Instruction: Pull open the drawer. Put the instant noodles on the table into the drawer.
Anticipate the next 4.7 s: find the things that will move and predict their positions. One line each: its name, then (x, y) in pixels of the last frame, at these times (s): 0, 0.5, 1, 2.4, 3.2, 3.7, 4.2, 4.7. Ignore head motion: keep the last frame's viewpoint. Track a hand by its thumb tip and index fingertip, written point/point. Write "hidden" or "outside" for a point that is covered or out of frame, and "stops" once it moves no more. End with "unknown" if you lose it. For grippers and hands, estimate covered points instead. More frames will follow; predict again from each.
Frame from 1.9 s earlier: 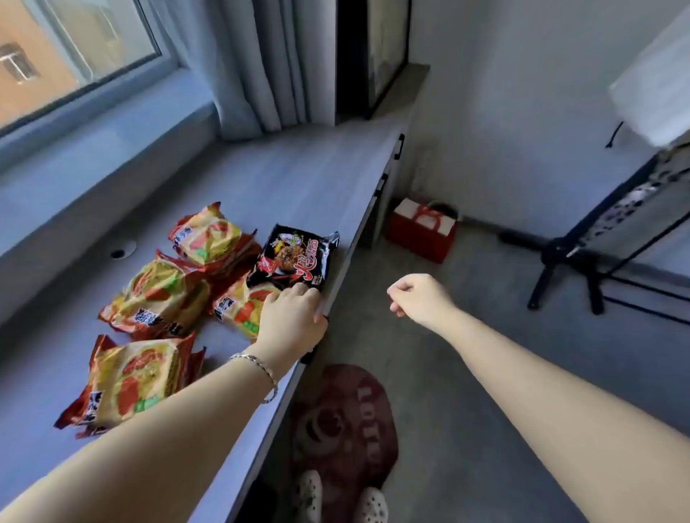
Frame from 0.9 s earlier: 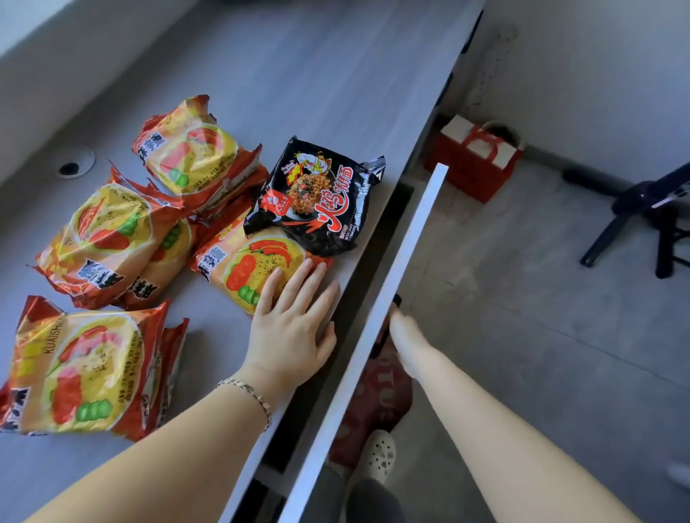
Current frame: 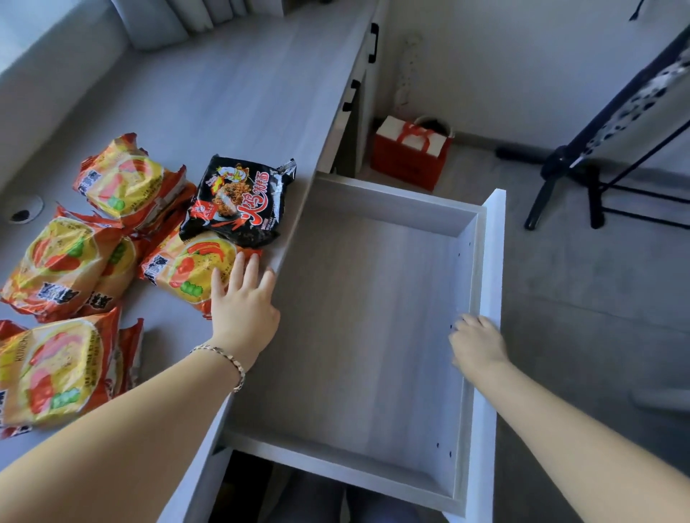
gray wooden drawer: (361, 329) (383, 320) stops
black instant noodle packet: (238, 199) (238, 199) (238, 199) (238, 199) (260, 211) (389, 273) (393, 285) (386, 282)
orange instant noodle packet: (197, 267) (197, 267) (181, 263) (404, 341) stops
orange instant noodle packet: (59, 262) (59, 262) (73, 254) (330, 323) (309, 331) stops
orange instant noodle packet: (111, 275) (111, 275) (111, 275) (111, 275) (66, 265) (217, 233) (353, 314) (332, 344)
left hand: (271, 305)/(267, 269) (213, 263)/(206, 228) (114, 278)/(50, 227) (328, 303)/(324, 281) (108, 262)/(117, 265) (207, 246)/(218, 238) (341, 326)/(349, 301) (159, 330)/(81, 270)
right hand: (461, 350)/(454, 340) (319, 274)/(323, 263) (179, 301)/(215, 236) (358, 262)/(351, 260) (292, 269)/(279, 241) (395, 295)/(404, 292) (410, 278)/(408, 281) (227, 304)/(220, 299)

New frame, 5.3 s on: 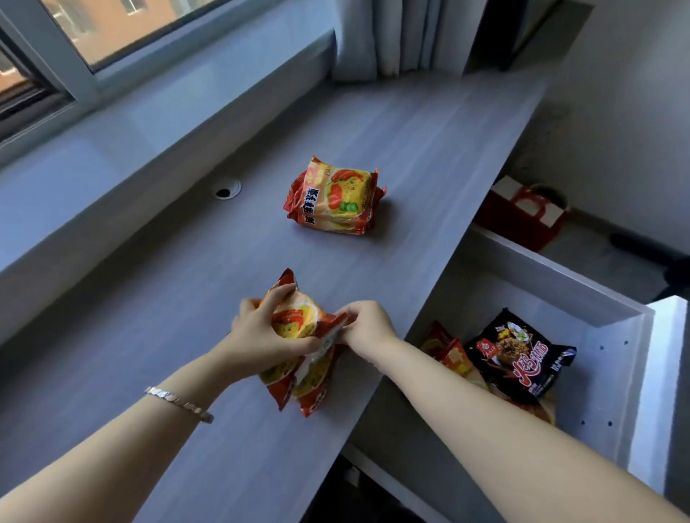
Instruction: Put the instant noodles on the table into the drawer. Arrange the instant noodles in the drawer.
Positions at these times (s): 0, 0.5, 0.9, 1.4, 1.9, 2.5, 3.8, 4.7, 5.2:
orange instant noodle packet: (453, 361) (453, 361) (453, 361) (453, 361) (453, 361) (453, 361) (453, 361) (462, 407) (476, 386)
orange instant noodle packet: (289, 329) (355, 321) (476, 320) (473, 355) (459, 310) stops
orange instant noodle packet: (317, 372) (387, 355) (544, 342) (551, 364) (556, 373) stops
orange instant noodle packet: (336, 195) (336, 195) (336, 195) (336, 195) (342, 191) (379, 217) (437, 449) (395, 425) (409, 433)
orange instant noodle packet: (363, 216) (363, 216) (363, 216) (363, 216) (363, 216) (398, 258) (570, 331) stops
left hand: (323, 342)/(299, 286) (376, 304)/(350, 283) (526, 341)/(483, 276) (505, 380)/(483, 334) (348, 208)/(310, 176) (371, 216)/(361, 210) (417, 409)/(417, 383) (408, 425)/(400, 396) (423, 356)/(409, 336)
right hand: (333, 329)/(332, 335) (369, 332)/(387, 345) (563, 329)/(562, 356) (560, 372)/(573, 370) (411, 244)/(407, 239) (398, 222)/(387, 228) (441, 434)/(444, 420) (474, 409)/(493, 424) (480, 387)/(472, 400)

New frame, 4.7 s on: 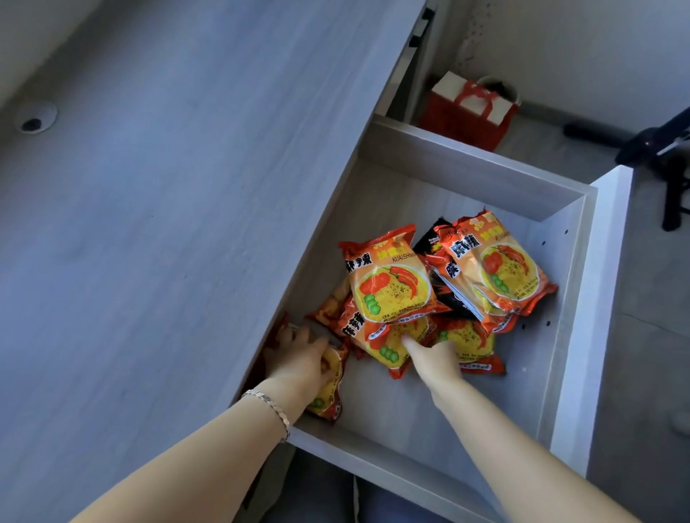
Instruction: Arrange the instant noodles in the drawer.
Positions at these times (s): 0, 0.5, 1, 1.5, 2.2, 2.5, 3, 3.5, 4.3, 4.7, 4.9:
orange instant noodle packet: (334, 307) (334, 307) (334, 307) (334, 307) (383, 292) (413, 358) (397, 412) (393, 405) (393, 405) hidden hidden
orange instant noodle packet: (386, 336) (383, 312) (316, 375) (316, 372) (319, 378) (319, 378) (313, 373) (312, 372) (326, 355) stops
orange instant noodle packet: (389, 280) (389, 280) (389, 280) (389, 280) (389, 280) (389, 280) (389, 280) (389, 280) (407, 292) (402, 404) (391, 419)
left hand: (331, 367)/(323, 337) (323, 289)/(312, 269) (315, 356)/(330, 312) (315, 407)/(321, 320) (359, 274)/(336, 295) (402, 327)/(381, 282) (336, 384)/(338, 331) (332, 383)/(336, 336) (334, 257)/(326, 263) (402, 369)/(405, 353) (401, 403)/(387, 366)
right hand: (403, 335)/(429, 345) (399, 311)/(395, 326) (317, 361)/(318, 360) (378, 320)/(392, 341) (384, 303)/(372, 315) (388, 328)/(397, 286) (376, 398)/(394, 365) (379, 297)/(380, 303) (452, 308)/(451, 324) (428, 398)/(428, 351) (410, 395)/(413, 375)

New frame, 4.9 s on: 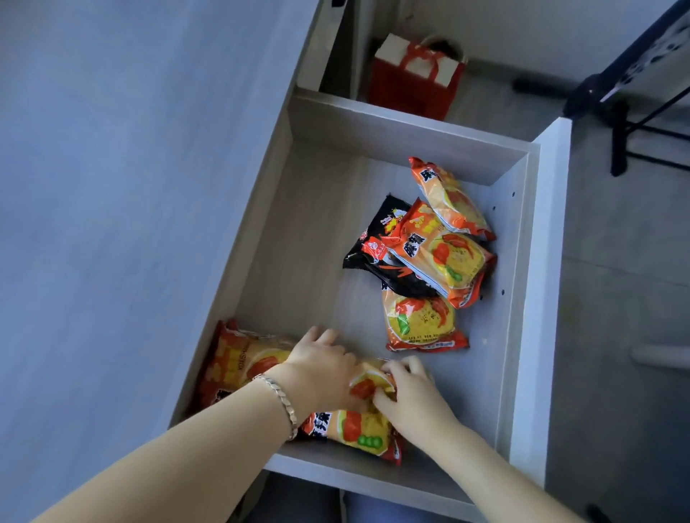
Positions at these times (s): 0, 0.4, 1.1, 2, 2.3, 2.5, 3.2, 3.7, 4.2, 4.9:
orange instant noodle packet: (420, 318) (417, 316) (281, 289) (284, 299) (285, 301) (285, 302) hidden hidden hidden hidden
orange instant noodle packet: (440, 254) (440, 254) (440, 254) (406, 259) (402, 264) (325, 271) (270, 304) (285, 308) (286, 300) (286, 302)
orange instant noodle packet: (451, 199) (451, 199) (451, 199) (451, 199) (451, 199) (451, 199) (451, 199) (451, 199) (436, 201) (362, 325)
left hand: (364, 397)/(349, 359) (363, 389)/(355, 333) (284, 349)/(231, 303) (287, 324)/(295, 296) (277, 321)/(269, 285) (275, 309)/(238, 269) (325, 310)/(314, 261) (309, 338)/(310, 272) (318, 330)/(302, 262) (315, 312)/(308, 267)
right hand: (372, 387)/(376, 365) (383, 322)/(449, 309) (291, 329)/(299, 255) (386, 277)/(433, 249) (383, 280)/(428, 245) (318, 294)/(355, 244) (323, 296)/(310, 289) (327, 306)/(319, 286) (431, 222)/(454, 212) (371, 375)/(374, 365)

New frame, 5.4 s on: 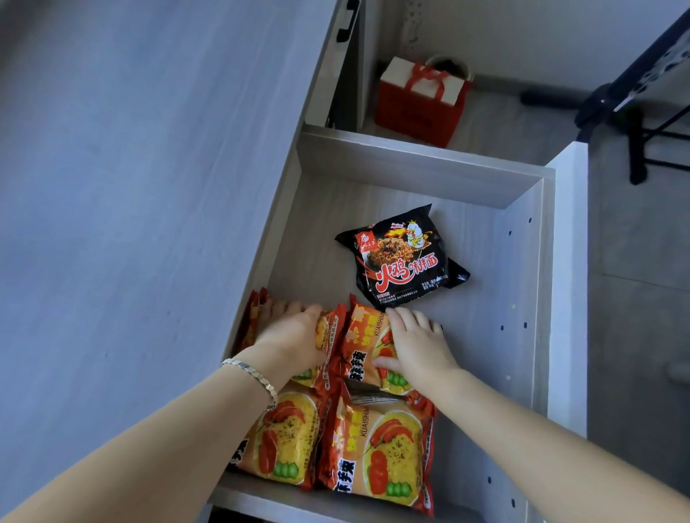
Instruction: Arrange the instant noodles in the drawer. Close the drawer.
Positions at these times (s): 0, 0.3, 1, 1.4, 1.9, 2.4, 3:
gray wooden drawer: (394, 334) (394, 334) (394, 334) (394, 334) (378, 341) (325, 334) hidden
black instant noodle packet: (399, 259) (399, 259) (311, 261) (307, 258) (307, 258) hidden hidden
orange instant noodle packet: (300, 343) (297, 340) (273, 352) (273, 352) (273, 352) hidden hidden
left hand: (329, 349)/(323, 300) (329, 350)/(324, 301) (320, 348)/(291, 272) (331, 306)/(322, 291) (251, 280)/(237, 231) (234, 278)/(239, 236) (242, 284)/(244, 255)
right hand: (368, 357)/(387, 300) (390, 307)/(401, 304) (343, 261)/(349, 262) (369, 280)/(357, 281) (511, 329)/(569, 299) (414, 297)/(426, 257) (276, 277)/(258, 259)

